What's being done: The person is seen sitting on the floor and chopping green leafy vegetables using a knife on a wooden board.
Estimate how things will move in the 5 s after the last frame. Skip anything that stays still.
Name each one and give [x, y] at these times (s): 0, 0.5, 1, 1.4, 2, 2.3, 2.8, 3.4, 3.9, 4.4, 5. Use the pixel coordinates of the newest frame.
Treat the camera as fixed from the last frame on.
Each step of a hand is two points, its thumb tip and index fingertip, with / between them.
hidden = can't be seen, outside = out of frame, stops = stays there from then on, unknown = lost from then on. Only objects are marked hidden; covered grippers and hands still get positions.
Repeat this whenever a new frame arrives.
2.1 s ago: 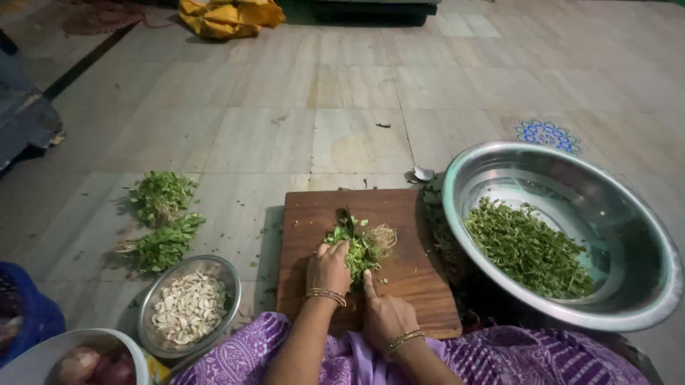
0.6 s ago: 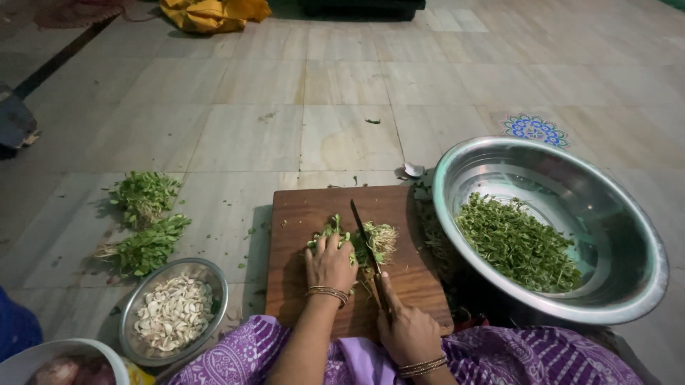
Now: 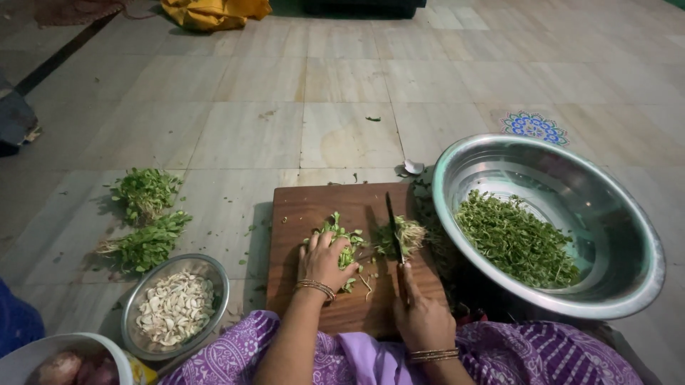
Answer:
black-bladed knife with wooden handle: [399, 255] [377, 258] [432, 247] [438, 249] [397, 242] [397, 233] stops
bunch of leafy greens: [337, 246] [337, 244] [339, 242] [339, 243] [331, 247] [347, 235] [359, 244] [359, 241] [366, 237] [366, 242] [357, 250]
left hand: [355, 268]/[346, 244] [354, 267]/[347, 245] [356, 267]/[348, 243] [360, 270]/[351, 235] [335, 251]/[300, 249] [346, 252]/[334, 228] [340, 244]/[337, 218] [346, 249]/[340, 235] [351, 244]/[350, 240] [348, 255]/[342, 243] [333, 251]/[324, 247]
right hand: [397, 301]/[407, 262] [382, 311]/[388, 271] [426, 286]/[441, 256] [437, 274]/[451, 254] [401, 275]/[410, 253] [388, 258]/[386, 246] [376, 269]/[382, 264] [446, 249]/[442, 248] [371, 258]/[366, 245] [372, 261]/[373, 252] [392, 255]/[387, 233]

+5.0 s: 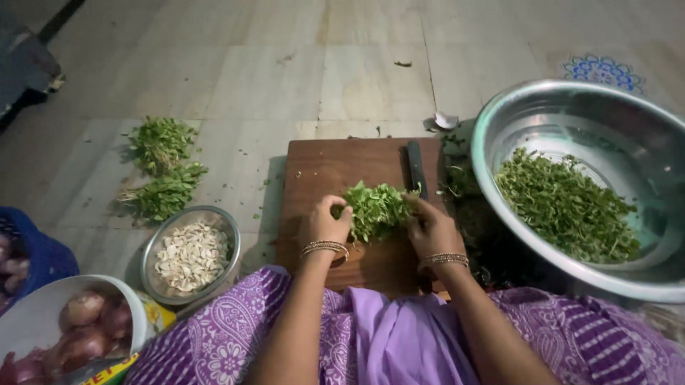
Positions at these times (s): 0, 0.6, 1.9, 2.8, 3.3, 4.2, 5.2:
black-bladed knife with wooden handle: [421, 195] [421, 195] [421, 195] [421, 195] [421, 195] [423, 203] [417, 221]
left hand: [351, 209]/[342, 205] [358, 209]/[341, 194] [342, 209]/[330, 192] [363, 217]/[346, 180] [354, 196]/[337, 188] [369, 208]/[362, 184] [364, 215]/[365, 177]
right hand: [413, 218]/[410, 194] [410, 215]/[409, 203] [402, 212]/[409, 199] [409, 212]/[420, 191] [405, 212]/[410, 194] [427, 234]/[445, 226] [415, 263]/[432, 228]

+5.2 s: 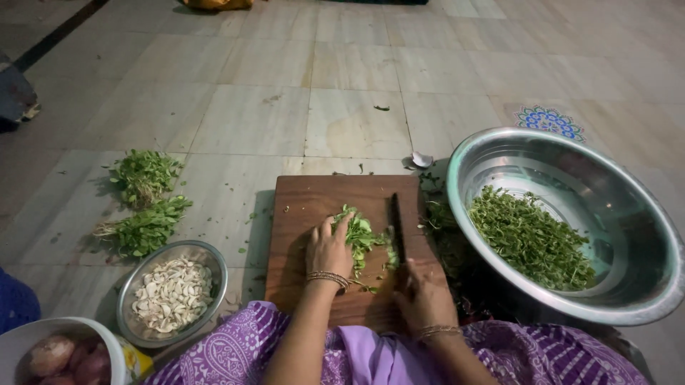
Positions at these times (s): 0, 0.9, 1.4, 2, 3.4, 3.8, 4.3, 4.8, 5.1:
black-bladed knife with wooden handle: [401, 252] [394, 241] [384, 245] [373, 251] [372, 245] [359, 241] [362, 253] [364, 249] [355, 248]
left hand: [349, 247]/[349, 211] [367, 251]/[356, 223] [350, 247]/[356, 227] [359, 248]/[360, 233] [349, 255]/[347, 237] [340, 249]/[345, 237] [340, 251]/[343, 240] stops
right hand: [399, 294]/[413, 259] [396, 286]/[409, 258] [382, 293]/[392, 250] [374, 296]/[378, 257] [376, 290]/[380, 252] [365, 282]/[363, 246] [371, 303]/[369, 260] [374, 292]/[376, 252] [364, 292]/[362, 254]

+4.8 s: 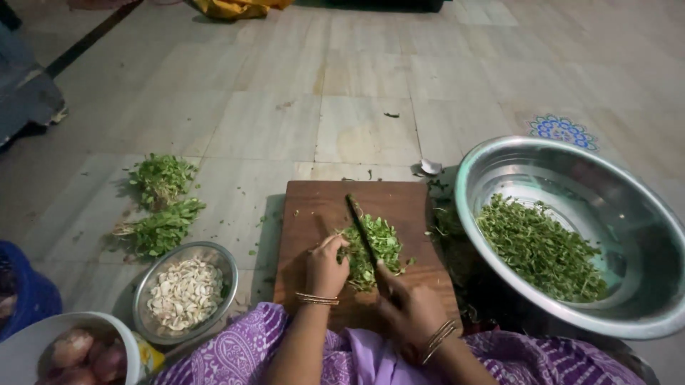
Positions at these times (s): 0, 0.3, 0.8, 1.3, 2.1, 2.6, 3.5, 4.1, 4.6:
black-bladed knife with wooden handle: [371, 255] [363, 254] [367, 261] [363, 257] [357, 256] [364, 251] [360, 259] [351, 244] [368, 251]
right hand: [381, 298]/[384, 258] [371, 297]/[369, 259] [378, 304]/[372, 267] [373, 299]/[368, 265] [364, 294]/[363, 261] [372, 289]/[374, 244] [372, 303]/[373, 267] [361, 284]/[360, 253] [379, 297]/[381, 260]

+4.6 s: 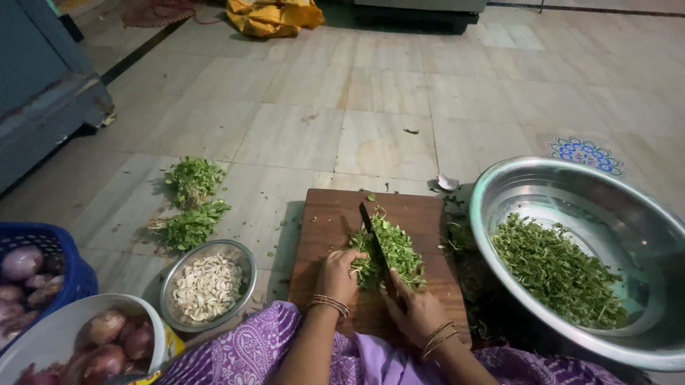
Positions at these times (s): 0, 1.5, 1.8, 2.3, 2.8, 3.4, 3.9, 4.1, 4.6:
black-bladed knife with wooden handle: [381, 259] [369, 264] [363, 253] [375, 257] [364, 260] [359, 250] [373, 260] [370, 264] [364, 258]
right hand: [390, 304]/[393, 268] [379, 309]/[379, 274] [372, 294]/[371, 263] [384, 302]/[387, 267] [376, 310]/[376, 275] [372, 293]/[368, 261] [387, 308]/[384, 272] [386, 312]/[383, 277] [378, 301]/[371, 270]

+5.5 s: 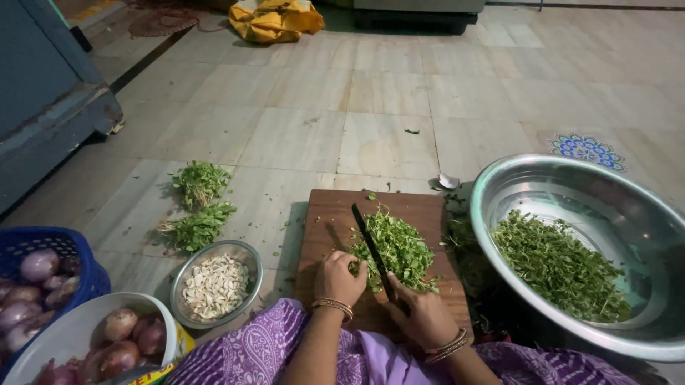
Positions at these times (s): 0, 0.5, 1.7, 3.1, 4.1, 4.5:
left hand: [365, 263]/[355, 262] [362, 267]/[361, 253] [351, 277]/[339, 257] [361, 263]/[357, 264] [355, 262]/[357, 263] [355, 259]/[356, 261]

